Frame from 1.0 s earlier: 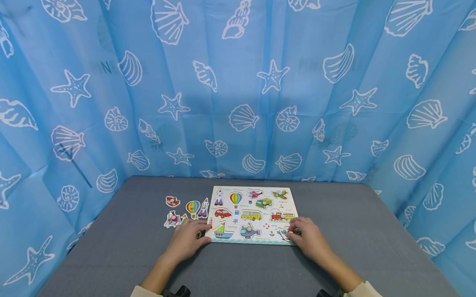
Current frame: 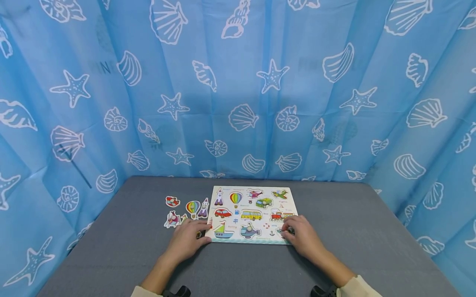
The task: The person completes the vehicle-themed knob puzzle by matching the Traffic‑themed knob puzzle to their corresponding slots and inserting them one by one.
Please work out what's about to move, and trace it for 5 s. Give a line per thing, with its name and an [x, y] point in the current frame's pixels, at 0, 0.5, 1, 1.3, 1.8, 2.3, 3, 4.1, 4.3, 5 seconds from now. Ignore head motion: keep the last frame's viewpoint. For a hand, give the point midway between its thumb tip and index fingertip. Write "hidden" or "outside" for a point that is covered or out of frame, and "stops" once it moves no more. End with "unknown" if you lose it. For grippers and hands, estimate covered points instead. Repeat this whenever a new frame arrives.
left hand: [216, 233] [216, 233] [216, 233] [216, 233] [216, 232] [216, 231] [211, 222] [208, 206] [209, 206] [209, 203]
right hand: [287, 234] [288, 224] [298, 208] stops

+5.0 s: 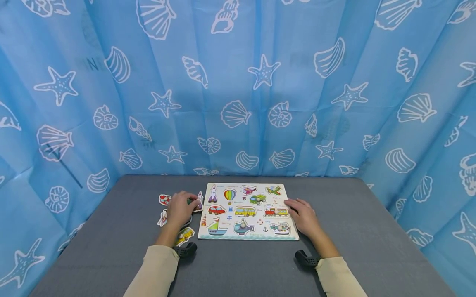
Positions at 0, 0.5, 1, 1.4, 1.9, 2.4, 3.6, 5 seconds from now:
rocket puzzle piece: [199, 202] [208, 200] [211, 198] [211, 197] [212, 195] stops
left hand: [203, 200] [213, 200] [217, 198] [217, 198] [218, 194] [218, 193] [210, 196] [191, 203]

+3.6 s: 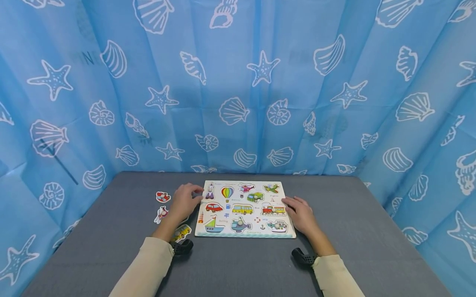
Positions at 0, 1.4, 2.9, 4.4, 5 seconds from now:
hot-air balloon puzzle piece: hidden [185, 199] [191, 194] [223, 191] [228, 190]
left hand: [208, 194] [189, 201] [194, 194] [226, 191] [231, 191]

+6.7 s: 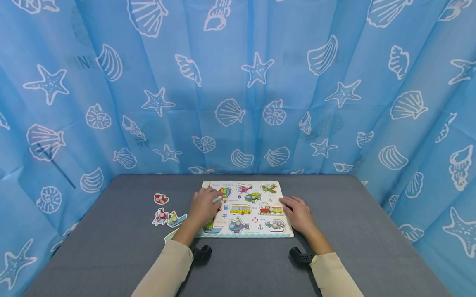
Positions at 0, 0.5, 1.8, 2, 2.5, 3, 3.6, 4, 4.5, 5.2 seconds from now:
yellow bus puzzle piece: [178, 236] [178, 236] [178, 236] [178, 236] [179, 235] [178, 235] [179, 235] [181, 231] [190, 223] [212, 212]
left hand: [227, 198] [216, 202] [185, 228] [184, 234] [182, 237] [181, 238] [181, 237] [183, 234] [194, 225] [217, 215]

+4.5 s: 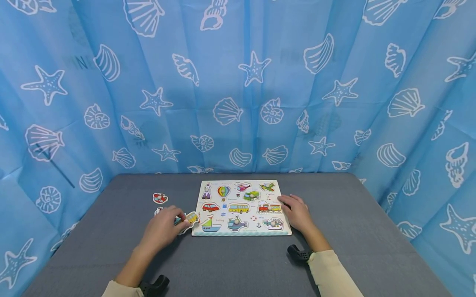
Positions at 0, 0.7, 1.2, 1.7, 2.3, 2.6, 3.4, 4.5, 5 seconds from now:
yellow bus puzzle piece: [188, 222] [211, 211] [227, 203] [238, 201] [240, 207] stops
left hand: [192, 224] [216, 214] [232, 205] [242, 202] [244, 208] [244, 208] [244, 208] [227, 214] [213, 214]

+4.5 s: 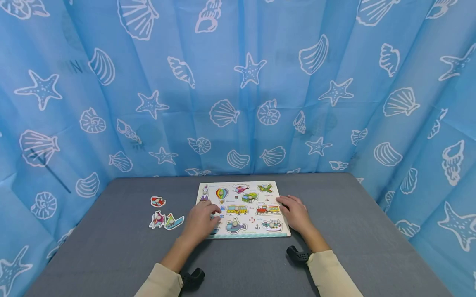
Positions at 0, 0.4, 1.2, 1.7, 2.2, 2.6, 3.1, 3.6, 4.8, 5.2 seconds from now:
sailboat puzzle piece: [173, 222] [173, 222] [173, 222] [173, 222] [175, 222] [174, 220] [183, 215] [198, 218] [208, 227] [208, 228]
left hand: [225, 216] [211, 216] [191, 216] [180, 220] [178, 223] [178, 222] [187, 218] [202, 220] [213, 228] [213, 228]

